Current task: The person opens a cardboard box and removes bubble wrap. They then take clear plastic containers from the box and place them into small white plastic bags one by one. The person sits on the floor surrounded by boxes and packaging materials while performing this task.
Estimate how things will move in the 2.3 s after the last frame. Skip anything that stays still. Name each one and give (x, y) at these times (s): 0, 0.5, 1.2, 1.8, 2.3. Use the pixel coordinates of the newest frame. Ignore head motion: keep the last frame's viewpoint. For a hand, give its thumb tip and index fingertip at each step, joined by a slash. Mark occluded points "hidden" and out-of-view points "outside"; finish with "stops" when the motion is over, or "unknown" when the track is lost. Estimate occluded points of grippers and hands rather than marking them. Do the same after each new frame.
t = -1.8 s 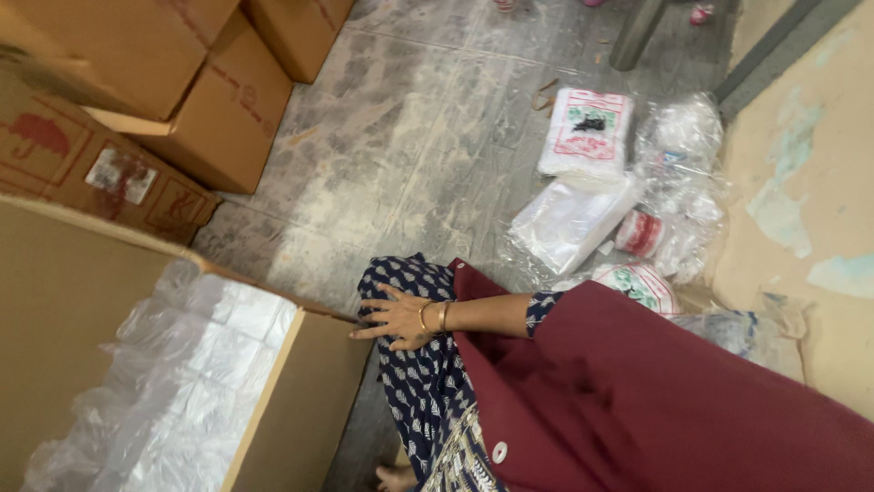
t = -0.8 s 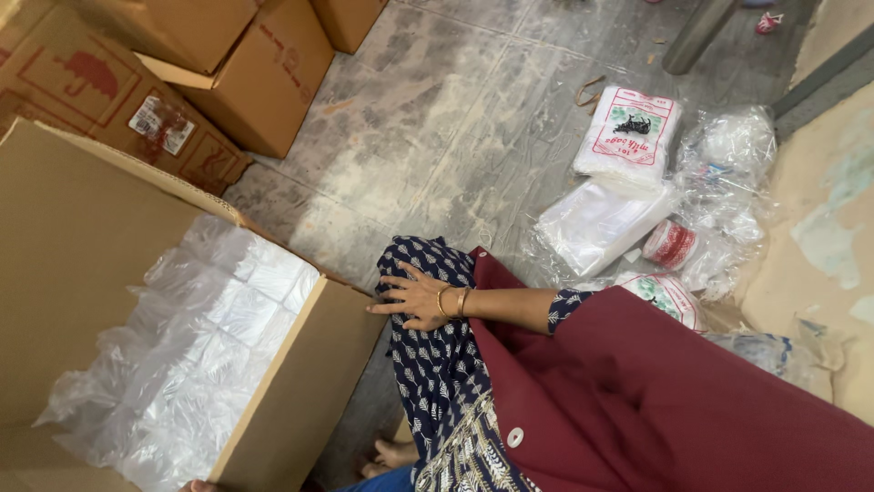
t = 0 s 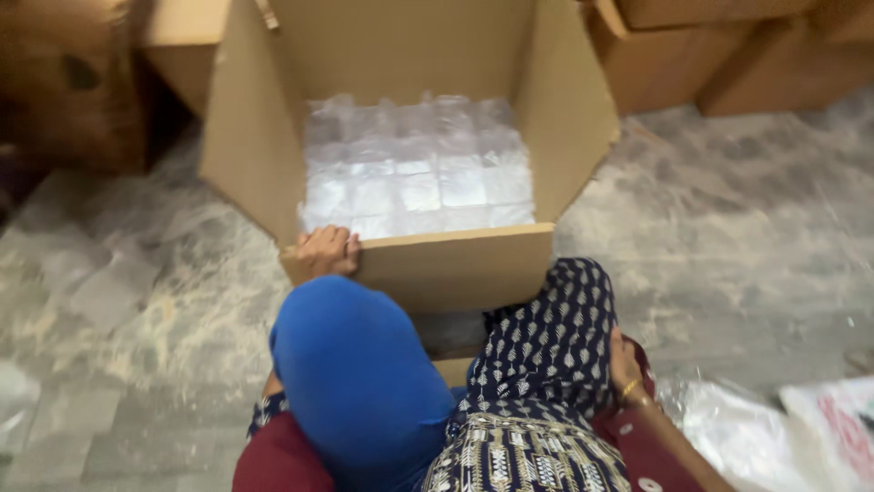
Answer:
open cardboard box of bagged containers: (417, 164) (417, 164) (424, 152) (433, 155) (592, 172)
left hand: (354, 237)/(344, 245) (365, 233)/(354, 238) (364, 260)/(364, 234) (354, 261)/(353, 243) (493, 239)/(502, 206)
right hand: (598, 317)/(619, 324) (605, 329)/(624, 327) (478, 253)/(487, 222) (488, 261)/(506, 244) (694, 283)/(729, 269)

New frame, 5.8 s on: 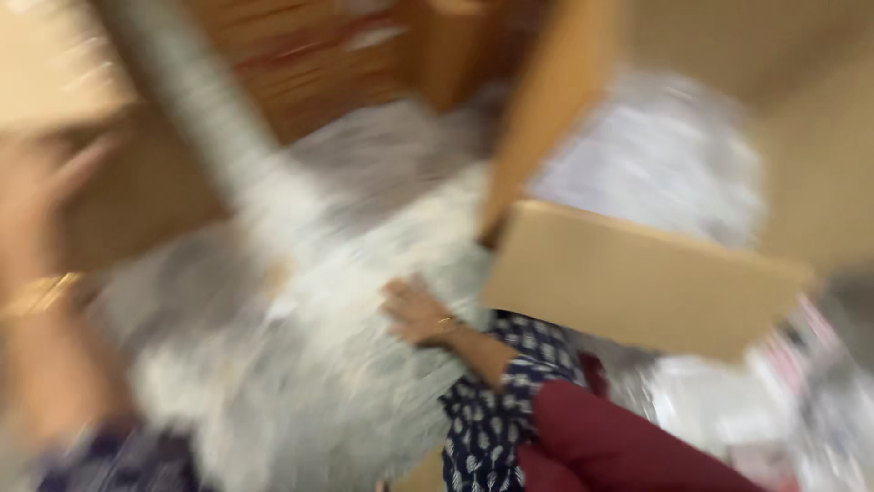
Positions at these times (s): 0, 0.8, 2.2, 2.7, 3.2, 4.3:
cardboard box with red-printed tape: hidden outside outside outside outside (158, 427)
right hand: (389, 330)/(380, 304) (392, 301)/(380, 278) (187, 137)/(153, 66) (125, 64)/(132, 30) (222, 81)/(217, 84) (385, 123)/(395, 98)

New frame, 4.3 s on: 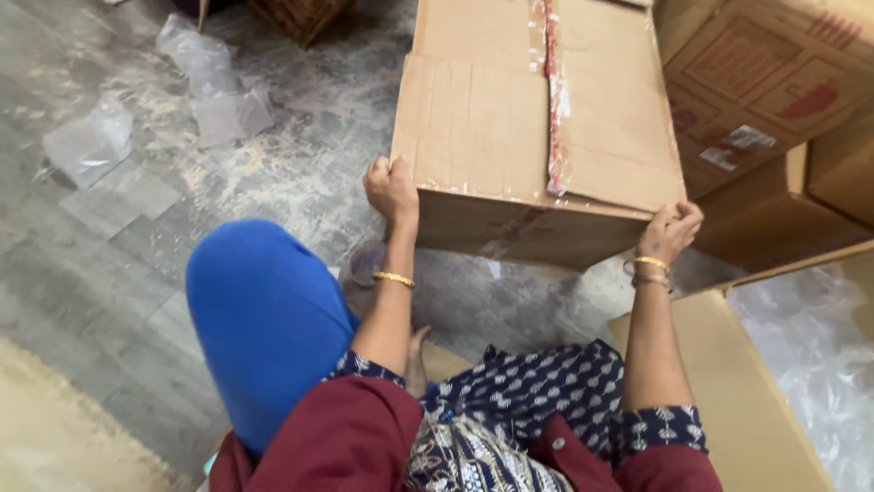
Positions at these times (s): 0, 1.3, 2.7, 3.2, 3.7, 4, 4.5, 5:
cardboard box with red-printed tape: (539, 137) (611, 208) (543, 131) (587, 135) (520, 199) (535, 184) (541, 167) (558, 161)
left hand: (402, 156)/(397, 170) (623, 336)/(608, 332) (631, 142)/(625, 106) (663, 97)/(642, 94) (443, 310)/(491, 306) (486, 217)/(534, 217) (494, 186)/(536, 170) (503, 208)/(527, 193)
right hand: (669, 197)/(690, 193) (699, 419)/(754, 453) (685, 230)/(682, 218) outside (699, 323)/(744, 291) (610, 339)/(644, 282) (624, 306)/(669, 274) (644, 291)/(697, 270)

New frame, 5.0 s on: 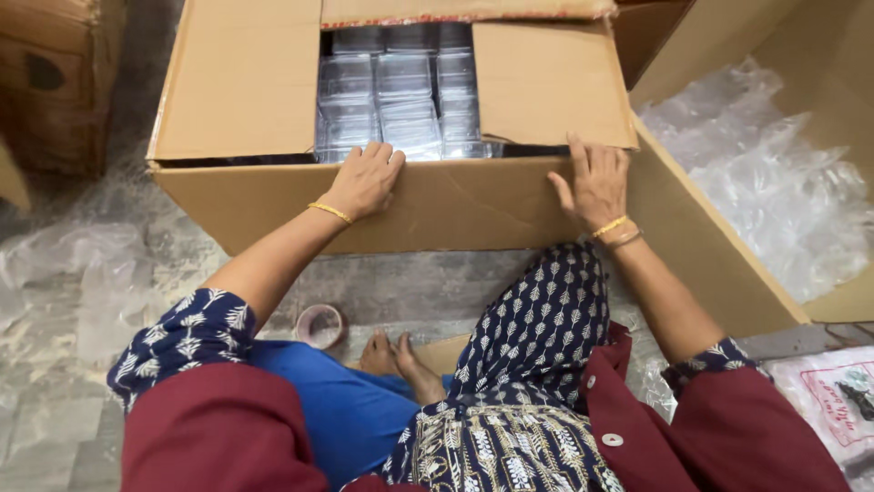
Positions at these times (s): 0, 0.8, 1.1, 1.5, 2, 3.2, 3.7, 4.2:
cardboard box with red-printed tape: (396, 116) (402, 108) (392, 126) (422, 144) (423, 135) (401, 176) (405, 170) (415, 150)
left hand: (385, 191)/(394, 163) (388, 204)/(389, 191) (382, 220)/(382, 219) (377, 249)/(379, 242) (382, 214)/(382, 205) (380, 247)/(379, 241) (395, 239)/(394, 232) (397, 237)/(396, 231)
right hand: (548, 176)/(574, 128) (448, 127)/(494, 128) (577, 151)/(613, 164) (844, 300)/(769, 277) (804, 305)/(757, 285) (759, 300)/(795, 323) unknown

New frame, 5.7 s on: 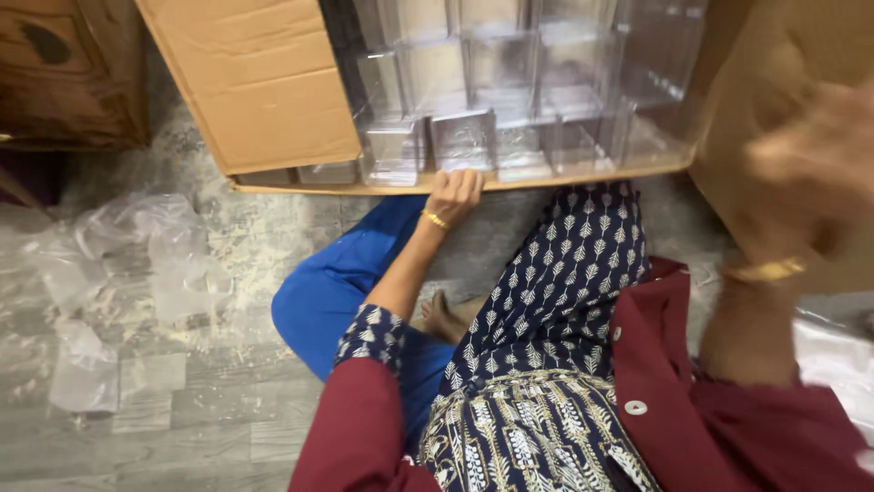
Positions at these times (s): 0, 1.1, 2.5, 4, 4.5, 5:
cardboard box with red-printed tape: (451, 89) (455, 78) (440, 130) stops
clear plastic container: (649, 139) (649, 139) (649, 139) (646, 123) (666, 111) (474, 257)
clear plastic container: (462, 142) (462, 142) (462, 142) (453, 137) (456, 139) (451, 189)
left hand: (473, 178)/(471, 179) (486, 158)/(485, 154) (376, 121)/(379, 87) (470, 155)/(450, 111) (461, 158)/(464, 112) (457, 209)/(441, 167)
right hand: (801, 130)/(856, 67) (777, 112)/(840, 59) (828, 178)/outside (636, 130)/(692, 84) (646, 150)/(706, 106) (478, 248)/(489, 227)

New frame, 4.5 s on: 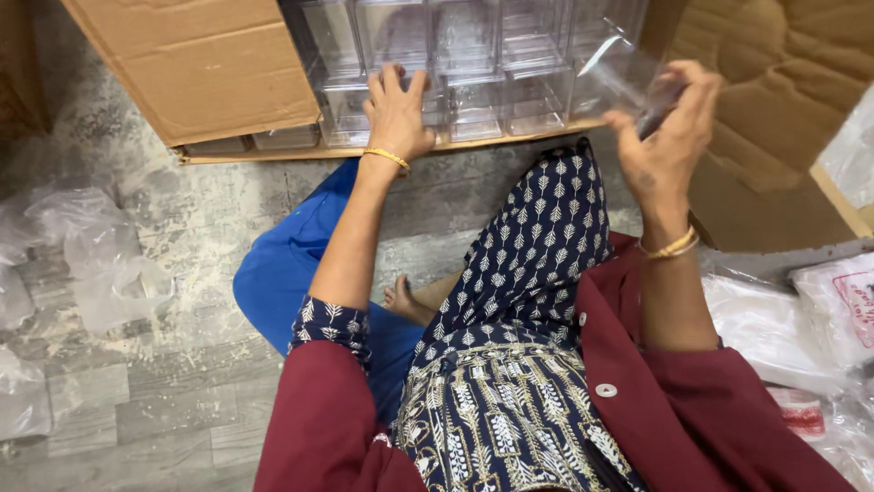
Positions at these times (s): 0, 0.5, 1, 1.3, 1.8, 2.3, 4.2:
clear plastic container: (625, 85) (438, 235) (442, 231) (444, 239) (446, 227) (448, 231) (434, 235)
clear plastic container: (414, 115) (412, 168) (399, 231) hidden hidden hidden hidden
clear plastic container: (535, 105) (535, 105) (535, 105) (535, 105) (535, 105) (535, 105) (534, 123)
left hand: (420, 133)/(421, 83) (418, 188)/(400, 144) (436, 211)/(424, 188) (441, 229)/(422, 186) (441, 254)/(443, 200) (455, 272)/(446, 207) (464, 123)/(424, 108)
right hand: (605, 123)/(661, 78) (442, 225)/(452, 204) (524, 101)/(545, 68) (458, 244)/(464, 190) (459, 255)/(452, 183) (461, 266)/(451, 186) (535, 114)/(561, 95)

